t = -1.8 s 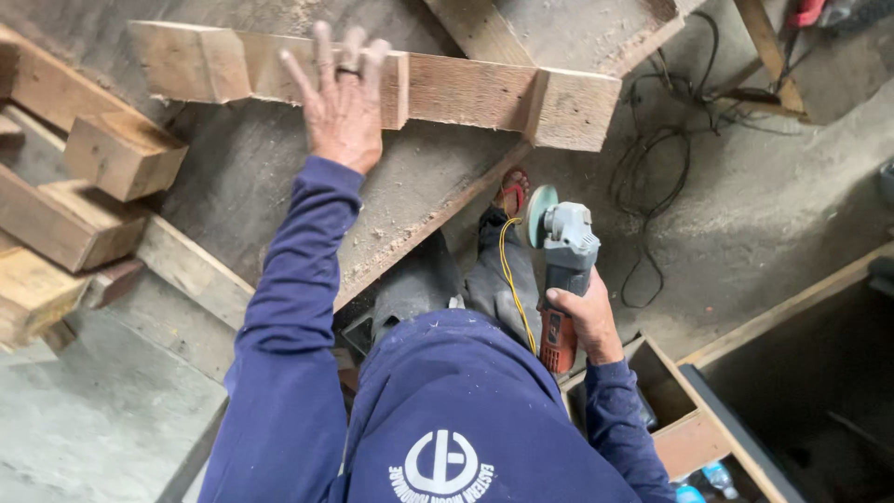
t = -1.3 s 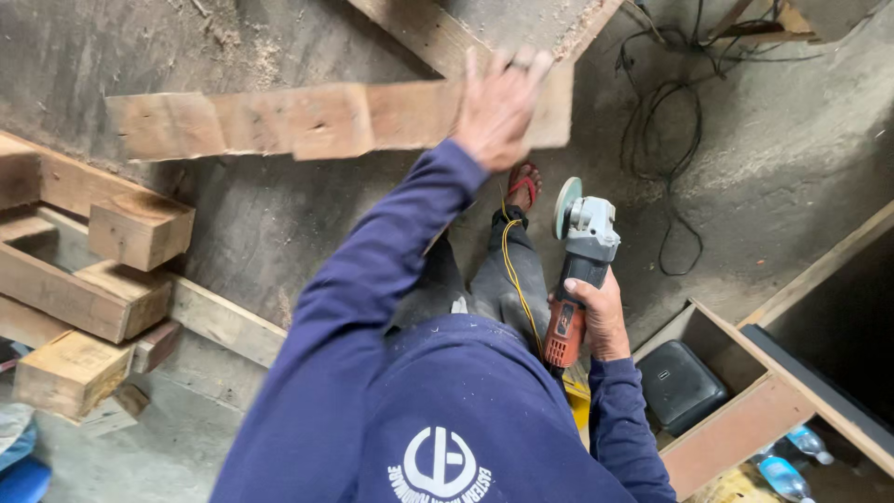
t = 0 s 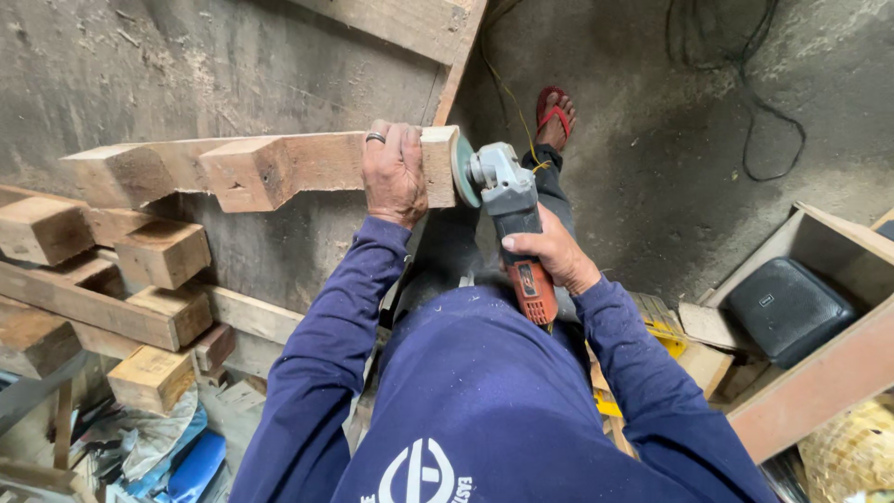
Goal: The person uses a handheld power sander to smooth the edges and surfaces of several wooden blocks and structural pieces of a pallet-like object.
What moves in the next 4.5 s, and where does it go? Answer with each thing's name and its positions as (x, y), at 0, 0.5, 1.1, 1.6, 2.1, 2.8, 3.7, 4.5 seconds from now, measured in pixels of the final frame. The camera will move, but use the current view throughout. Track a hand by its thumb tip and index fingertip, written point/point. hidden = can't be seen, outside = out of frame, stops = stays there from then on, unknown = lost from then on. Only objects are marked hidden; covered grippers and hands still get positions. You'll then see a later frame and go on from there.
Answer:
orange and grey angle grinder sander: (514, 228) (513, 207) (516, 209) (511, 215) (514, 224) (519, 223) (517, 203) (512, 246)
right hand: (510, 238)/(502, 206) (507, 213)/(503, 187) (508, 223)/(502, 187) (502, 232)/(501, 197) (509, 237)/(504, 204) (514, 231)/(506, 205) (513, 218)/(507, 198) (505, 260)/(501, 222)

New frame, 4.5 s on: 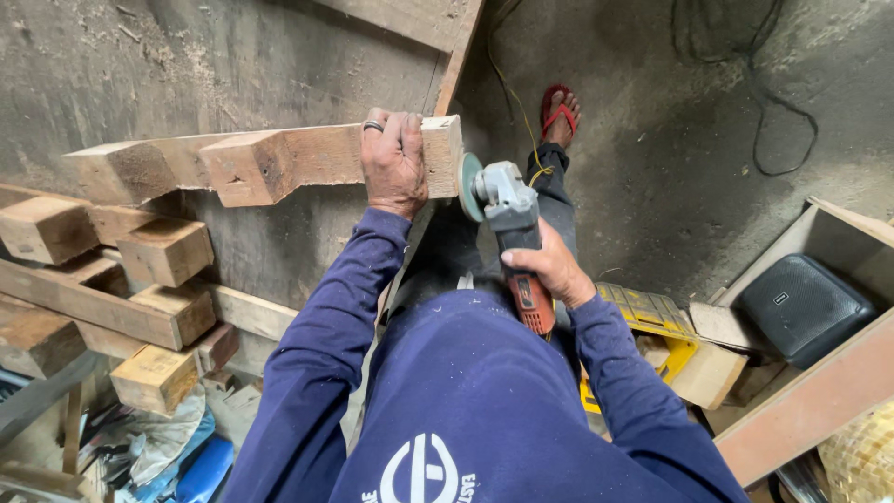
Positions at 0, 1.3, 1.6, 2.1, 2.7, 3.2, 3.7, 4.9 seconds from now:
orange and grey angle grinder sander: (515, 240) (516, 217) (518, 219) (515, 220) (522, 224) (519, 233) (512, 238) (517, 215)
wooden pallet runner with three blocks: (268, 162) (270, 153) (268, 154) (267, 154) (264, 151) (258, 154) (258, 161) (247, 170)
left hand: (415, 116)/(416, 121) (395, 113)/(404, 122) stops
right hand: (508, 254)/(504, 216) (510, 236)/(505, 200) (512, 236)/(506, 202) (507, 235)/(505, 202) (518, 234)/(507, 202) (513, 250)/(506, 213) (506, 246)/(502, 219) (511, 228)/(513, 207)

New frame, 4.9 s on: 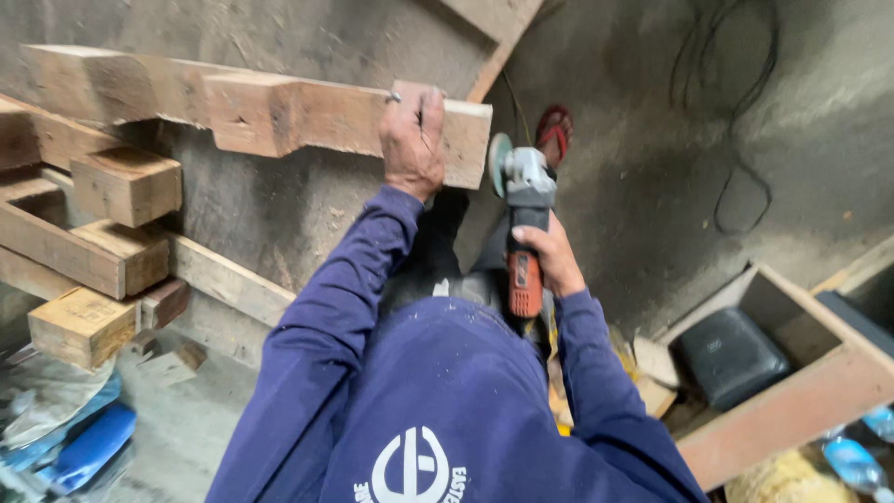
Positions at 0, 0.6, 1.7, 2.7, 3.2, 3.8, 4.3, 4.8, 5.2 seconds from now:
orange and grey angle grinder sander: (527, 221) (507, 165) (409, 136) (599, 174) (530, 258) (505, 270) (516, 250) (518, 244) (520, 244)
wooden pallet runner with three blocks: (265, 113) (228, 124) hidden (247, 81) (283, 90) (290, 96) (297, 93) stops
left hand: (436, 95)/(437, 101) (301, 154)/(265, 124) unknown
right hand: (521, 232)/(522, 212) (503, 188)/(491, 158) (401, 166)/(411, 148) (590, 196)/(586, 173) (520, 275)/(520, 243) (499, 289)/(496, 255) (507, 264)/(508, 231) (507, 257)/(509, 222) (513, 253)/(513, 218)

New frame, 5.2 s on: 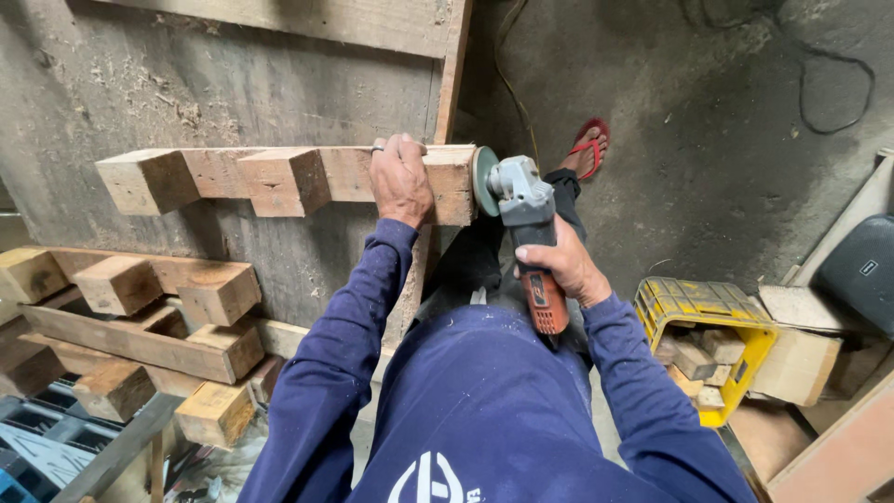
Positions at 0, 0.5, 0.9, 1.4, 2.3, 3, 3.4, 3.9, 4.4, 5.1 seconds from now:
orange and grey angle grinder sander: (531, 236) (532, 230) (535, 226) (535, 234) (528, 259) (528, 251) (534, 247) (531, 235) (528, 252) (528, 264)
right hand: (523, 248)/(518, 213) (529, 243)/(520, 217) (531, 239)/(519, 216) (530, 241)/(521, 223) (519, 274)/(515, 241) (522, 271)/(516, 230) (529, 265)/(519, 230) (526, 253)/(517, 221) (522, 274)/(515, 239) (520, 292)/(513, 244)

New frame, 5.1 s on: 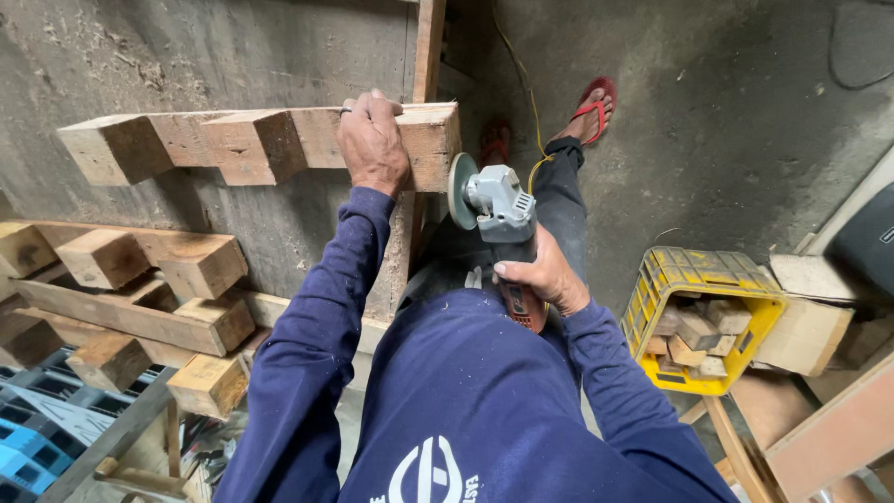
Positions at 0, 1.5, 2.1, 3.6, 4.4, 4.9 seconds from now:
orange and grey angle grinder sander: (511, 240) (519, 223) (519, 224) (521, 209) (526, 205) (521, 200)
right hand: (501, 271)/(497, 219) (511, 236)/(507, 207) (514, 238)/(503, 206) (516, 218)/(503, 196) (522, 211)/(507, 189) (516, 218)/(502, 193)

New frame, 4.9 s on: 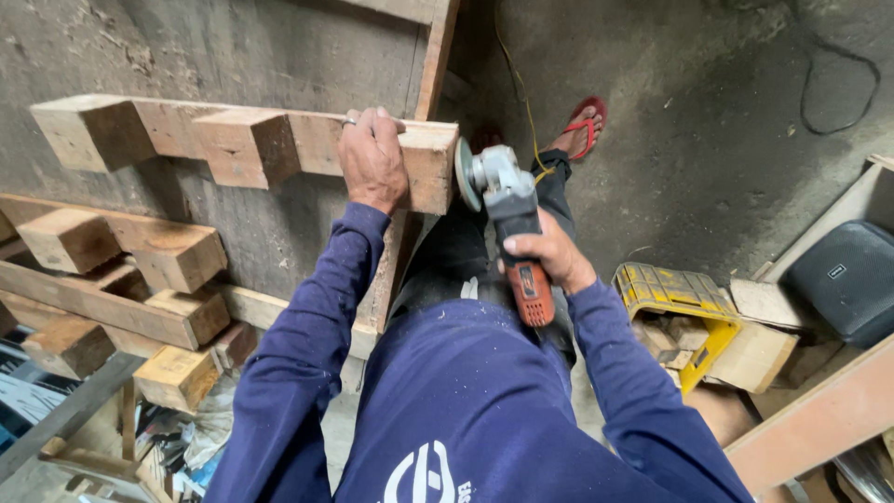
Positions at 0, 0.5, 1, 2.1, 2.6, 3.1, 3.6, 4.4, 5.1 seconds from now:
orange and grey angle grinder sander: (515, 228) (514, 259) (500, 254) (507, 229) (515, 215) (509, 263) (509, 231) (485, 193) outside
wooden pallet runner with three blocks: (253, 145) (255, 150) (256, 151) (251, 144) (256, 146) (251, 144) (248, 143) (185, 172) outside
left hand: (382, 112)/(396, 132) (381, 107)/(396, 128) (383, 107)/(396, 129) (382, 106)/(397, 130) (384, 110)/(397, 133) (381, 111)/(395, 134) (385, 106)/(396, 126) (291, 163)/(238, 158) outside
right hand: (510, 246)/(498, 217) (507, 279)/(501, 242) (491, 267)/(490, 235) (499, 245)/(495, 216) (511, 229)/(502, 202) (504, 276)/(497, 244) (503, 254)/(496, 220) (470, 230)/(482, 185) outside

